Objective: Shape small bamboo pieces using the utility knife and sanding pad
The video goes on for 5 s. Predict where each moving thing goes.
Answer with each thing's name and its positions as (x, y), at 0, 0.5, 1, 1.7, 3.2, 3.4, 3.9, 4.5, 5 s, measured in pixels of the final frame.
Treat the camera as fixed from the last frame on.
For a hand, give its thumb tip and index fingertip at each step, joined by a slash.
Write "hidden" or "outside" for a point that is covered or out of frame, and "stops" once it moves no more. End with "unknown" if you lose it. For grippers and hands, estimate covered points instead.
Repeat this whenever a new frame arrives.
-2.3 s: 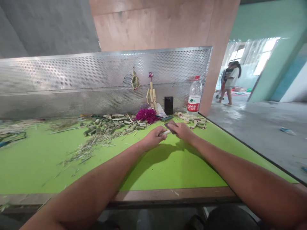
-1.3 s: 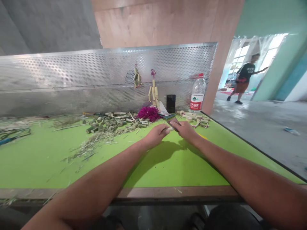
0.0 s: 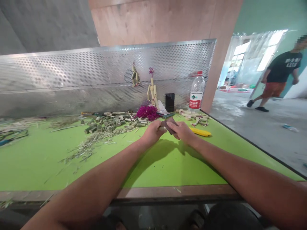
brown sanding pad: (170, 125) (172, 124) (173, 125) (173, 124) (177, 125) (175, 123) (173, 121) (173, 122) (169, 128)
short pale bamboo piece: (163, 128) (158, 121) (164, 130) (166, 131) (169, 126) (167, 127) (166, 129) stops
left hand: (165, 130)/(164, 129) (160, 119)/(160, 121) (170, 130)/(169, 134) (169, 128)/(166, 136) (170, 128)/(167, 131) (170, 128)/(167, 130) (171, 131)/(170, 131) (172, 135)/(170, 135) (170, 129)/(167, 134)

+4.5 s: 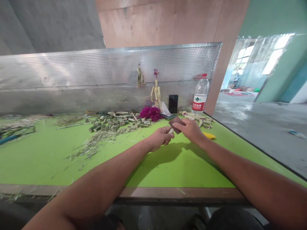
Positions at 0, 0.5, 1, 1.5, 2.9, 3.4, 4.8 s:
brown sanding pad: (177, 124) (173, 129) (180, 122) (172, 130) (176, 141) (178, 124) (177, 121)
short pale bamboo piece: (170, 132) (169, 132) (163, 123) (162, 123) (164, 132) (161, 124) (172, 128)
left hand: (175, 137)/(173, 136) (173, 131)/(171, 135) (165, 125)/(167, 123) (170, 128)/(168, 129) (171, 134)/(170, 135) (167, 129)/(165, 128) (175, 134)/(174, 133)
right hand: (173, 126)/(181, 131) (172, 127)/(179, 132) (180, 118)/(180, 124) (173, 129)/(172, 129) (171, 132)/(171, 138) (174, 124)/(177, 124) (171, 125)/(179, 127)

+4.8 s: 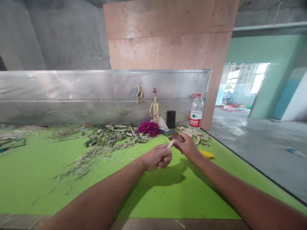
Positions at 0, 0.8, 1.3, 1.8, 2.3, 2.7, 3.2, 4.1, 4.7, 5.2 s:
brown sanding pad: (176, 138) (175, 141) (174, 140) (174, 139) (174, 139) (185, 134) (174, 140) (173, 139) (174, 142) (180, 138)
short pale bamboo piece: (170, 146) (169, 149) (168, 148) (167, 147) (167, 146) (167, 141) (167, 147) (164, 145) (160, 142) (163, 147)
left hand: (173, 152)/(172, 151) (175, 154)/(172, 153) (174, 154)/(169, 153) (172, 152)/(169, 152) (172, 149)/(171, 150) (168, 143)/(171, 143) (173, 148)/(173, 148) (167, 145)/(170, 142) (169, 146)/(163, 140) (167, 143)/(169, 142)
right hand: (170, 142)/(178, 144) (172, 142)/(176, 144) (171, 143)/(176, 145) (171, 143)/(177, 145) (172, 141)/(178, 144) (182, 133)/(185, 135) (173, 141)/(177, 143) (174, 140)/(178, 143) (170, 143)/(171, 142) (176, 138)/(178, 138)

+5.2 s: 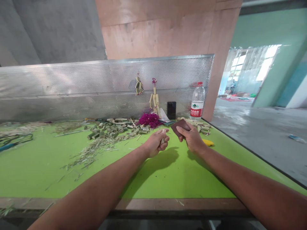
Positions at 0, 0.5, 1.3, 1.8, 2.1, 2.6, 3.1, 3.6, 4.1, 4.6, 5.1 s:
brown sanding pad: (180, 128) (176, 129) (171, 132) (172, 133) (176, 129) (172, 132) (186, 123) (173, 132) (185, 123) (177, 128) (184, 123)
short pale bamboo piece: (163, 137) (168, 137) (167, 139) (168, 140) (169, 136) (167, 137) (168, 132) (167, 136) (170, 131) (170, 134) (166, 126)
left hand: (167, 133)/(169, 132) (174, 141)/(170, 140) (173, 145)/(169, 142) (175, 141)/(172, 141) (173, 139)/(171, 141) (172, 137)/(172, 137) (168, 136)/(171, 130) (172, 135)/(173, 133) (168, 132)/(172, 128) (174, 135)/(176, 132) (166, 129)/(168, 124)
right hand: (176, 127)/(178, 127) (174, 131)/(178, 133) (171, 133)/(176, 136) (173, 133)/(178, 135) (173, 132)/(178, 134) (173, 132)/(178, 135) (183, 123)/(185, 125) (173, 130)/(178, 133) (182, 122)/(184, 123) (175, 128)/(179, 130) (182, 123)/(185, 124)

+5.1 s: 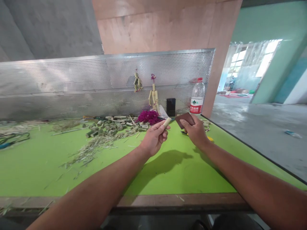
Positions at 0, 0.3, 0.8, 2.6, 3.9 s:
short pale bamboo piece: (166, 123) (168, 127) (171, 131) stops
left hand: (166, 126)/(168, 120) (170, 130)/(172, 123) (172, 132)/(173, 128) stops
right hand: (182, 120)/(184, 121) (179, 122)/(181, 123) (178, 123)/(179, 124) (183, 119)/(187, 122) (178, 124)/(181, 126)

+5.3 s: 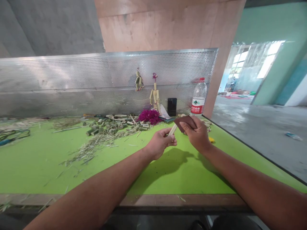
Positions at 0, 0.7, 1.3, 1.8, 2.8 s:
brown sanding pad: (185, 123) (177, 125) (176, 126) (189, 119) (170, 147)
short pale bamboo piece: (172, 130) (171, 135) (169, 134) (170, 129) (169, 136)
left hand: (178, 137)/(178, 130) (174, 138)/(176, 135) (172, 136)/(174, 134) (175, 133)/(176, 130) (172, 137)/(174, 135)
right hand: (182, 122)/(184, 124) (174, 128)/(177, 129) (173, 129)/(175, 131) (185, 118)/(188, 120) (172, 133)/(172, 133)

